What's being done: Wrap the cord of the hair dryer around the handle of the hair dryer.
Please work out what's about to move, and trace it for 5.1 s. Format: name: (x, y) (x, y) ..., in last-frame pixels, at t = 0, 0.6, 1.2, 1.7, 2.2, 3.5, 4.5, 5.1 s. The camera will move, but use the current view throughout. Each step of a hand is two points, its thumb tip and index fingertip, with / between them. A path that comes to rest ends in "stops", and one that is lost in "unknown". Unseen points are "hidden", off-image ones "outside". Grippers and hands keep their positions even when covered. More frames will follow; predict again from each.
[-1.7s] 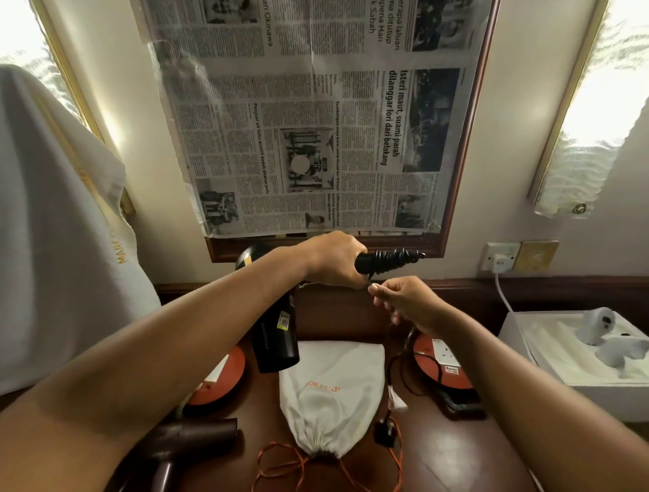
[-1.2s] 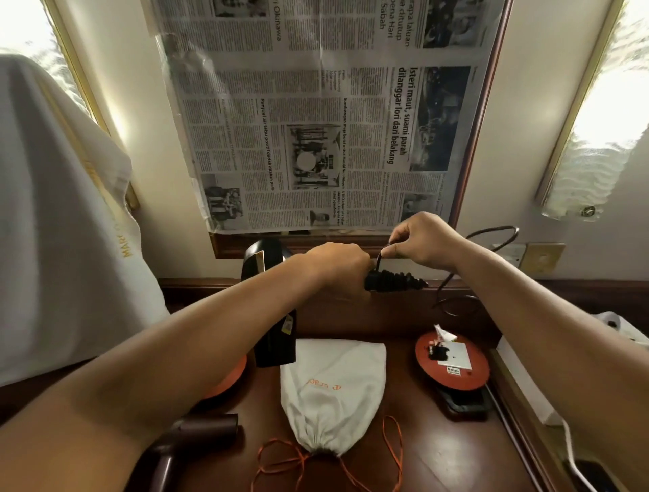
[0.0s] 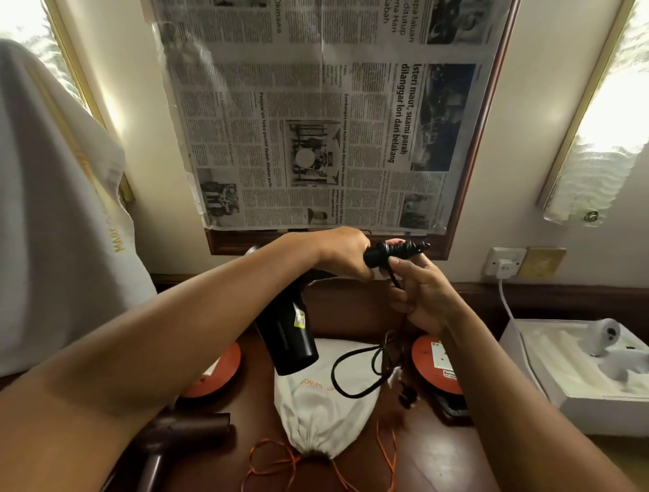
black hair dryer with cord: (286, 306) (327, 266) (299, 282) (292, 272) (293, 262) (283, 252) (291, 243) (288, 243)
left hand: (371, 277)/(364, 268) (339, 219)/(320, 203) (289, 274)/(290, 286) (282, 269)/(270, 268) (281, 255)/(282, 265) (265, 243)/(271, 256) (278, 235)/(281, 239) (278, 238)/(268, 242)
right hand: (388, 260)/(382, 246) (409, 245)/(401, 245) (389, 258)/(385, 259) (380, 272)/(362, 284) (378, 275)/(360, 277) (358, 288)/(350, 321) (398, 203)/(423, 207) (381, 221)/(395, 246)

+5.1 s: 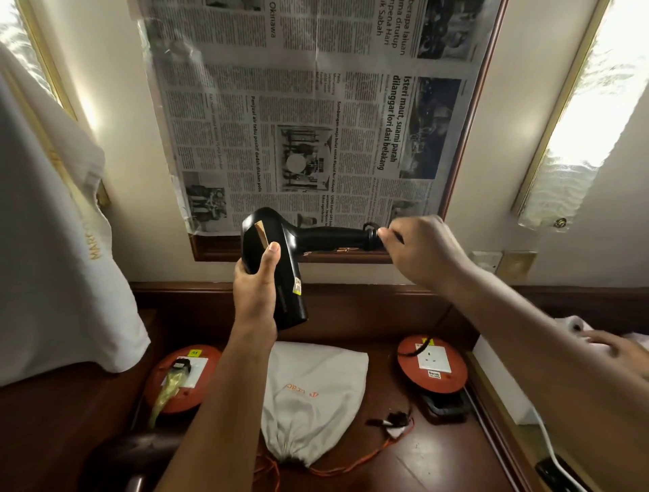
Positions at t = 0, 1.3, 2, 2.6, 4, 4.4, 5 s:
black hair dryer with cord: (288, 249) (294, 251) (291, 252) (298, 252) (288, 254) (291, 253) (301, 247)
left hand: (277, 244)/(265, 248) (279, 243)/(290, 253) (272, 245)/(286, 255) (291, 241)/(276, 243) (270, 245)/(277, 254) (272, 243)/(285, 253) (289, 236)/(285, 238)
right hand: (382, 227)/(396, 252) (370, 291)/(355, 293) (399, 236)/(393, 234) (400, 215)/(416, 215) (365, 292)/(349, 318) (386, 281)/(371, 291) (413, 221)/(430, 235)

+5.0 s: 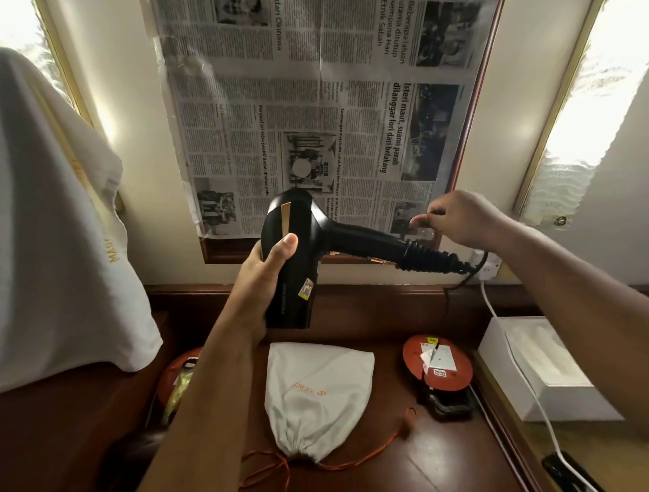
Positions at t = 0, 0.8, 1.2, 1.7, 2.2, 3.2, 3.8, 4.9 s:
black hair dryer with cord: (309, 246) (297, 257) (295, 258) (303, 255) (307, 256) (305, 252) (295, 258) (301, 260)
left hand: (299, 235)/(294, 239) (286, 250)/(280, 256) (281, 249)/(289, 263) (283, 251)/(302, 260) (289, 251)/(306, 262) (293, 251)/(273, 246) (282, 253)/(271, 260) (283, 258)/(306, 269)
right hand: (414, 221)/(432, 234) (378, 268)/(362, 265) (366, 278)/(351, 307) (384, 269)/(382, 298) (413, 250)/(413, 259) (383, 256)/(367, 260) (373, 266)/(364, 278) (386, 272)/(386, 280)

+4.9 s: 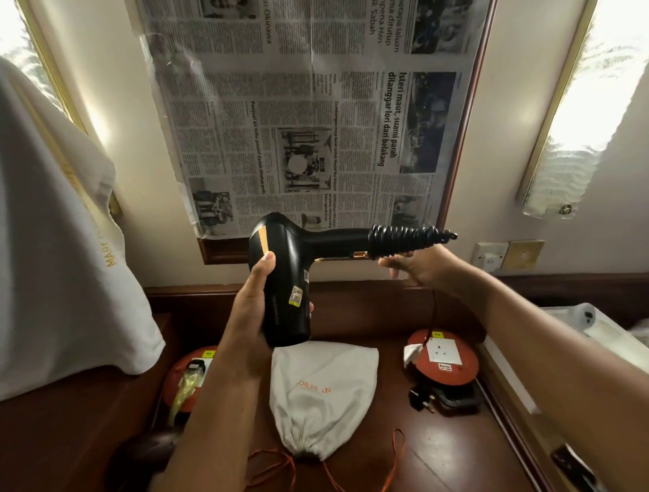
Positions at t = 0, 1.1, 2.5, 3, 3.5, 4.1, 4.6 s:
black hair dryer with cord: (298, 259) (301, 240) (294, 243) (295, 243) (305, 240) (305, 248) (301, 256)
left hand: (278, 258)/(302, 268) (293, 236)/(265, 234) (275, 236)/(291, 245) (279, 239)/(282, 237) (300, 241)/(274, 232) (291, 241)/(289, 248) (282, 255)/(304, 262)
right hand: (386, 267)/(386, 276) (380, 235)/(376, 247) (378, 246)/(386, 255) (385, 226)/(403, 229) (381, 226)/(386, 243) (359, 269)/(351, 296) (378, 280)/(370, 296)

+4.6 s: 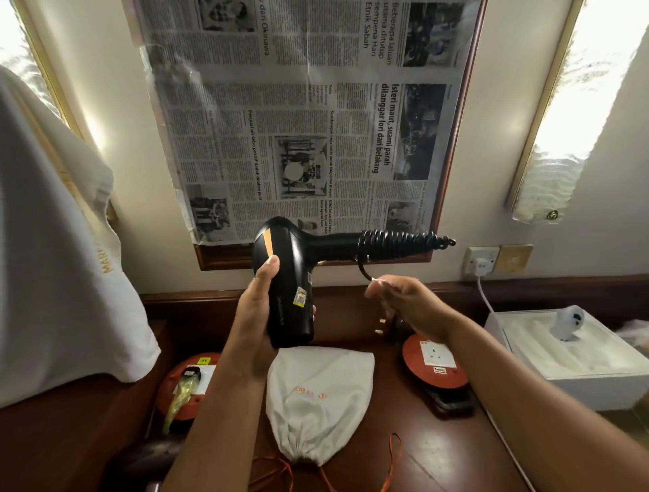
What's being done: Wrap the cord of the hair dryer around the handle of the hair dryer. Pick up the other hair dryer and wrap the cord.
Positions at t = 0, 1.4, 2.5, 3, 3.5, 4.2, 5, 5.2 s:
black hair dryer with cord: (299, 262) (343, 274) (364, 349) (393, 428) (402, 449) (391, 447) (396, 447) (392, 431)
left hand: (281, 261)/(302, 267) (338, 271)/(315, 272) (358, 342)/(363, 356) (397, 423)/(388, 422) (400, 447)/(394, 438) (392, 436)/(368, 424) (371, 425)/(349, 417) (344, 406)/(332, 402)
right hand: (374, 285)/(366, 300) (389, 281)/(380, 287) (405, 350)/(433, 344) (451, 410)/(448, 414) (452, 434)/(455, 441) (445, 438)/(449, 454) (432, 437)/(426, 461) (396, 412)/(395, 433)

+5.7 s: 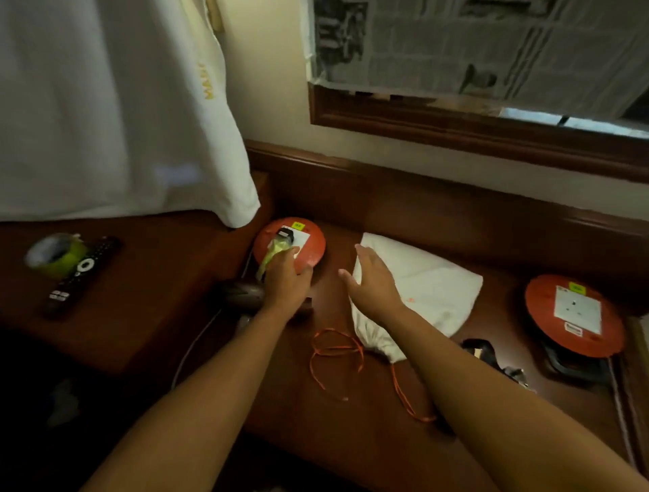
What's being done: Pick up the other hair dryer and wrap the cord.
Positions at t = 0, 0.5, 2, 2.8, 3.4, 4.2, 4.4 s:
metallic brown hair dryer with cord: (248, 299) (248, 299) (248, 299) (255, 296) (261, 306) (270, 316) (270, 315)
left hand: (307, 260)/(295, 246) (276, 249)/(269, 229) (280, 239)/(272, 219) (250, 302)/(251, 271) (257, 323)/(256, 286) (275, 323)/(248, 313) (281, 321)/(247, 312)
right hand: (341, 267)/(358, 242) (279, 250)/(295, 232) (287, 251)/(301, 232) (285, 248)/(293, 249) (325, 260)/(330, 267) (395, 321)/(401, 324) (338, 346)/(342, 366)

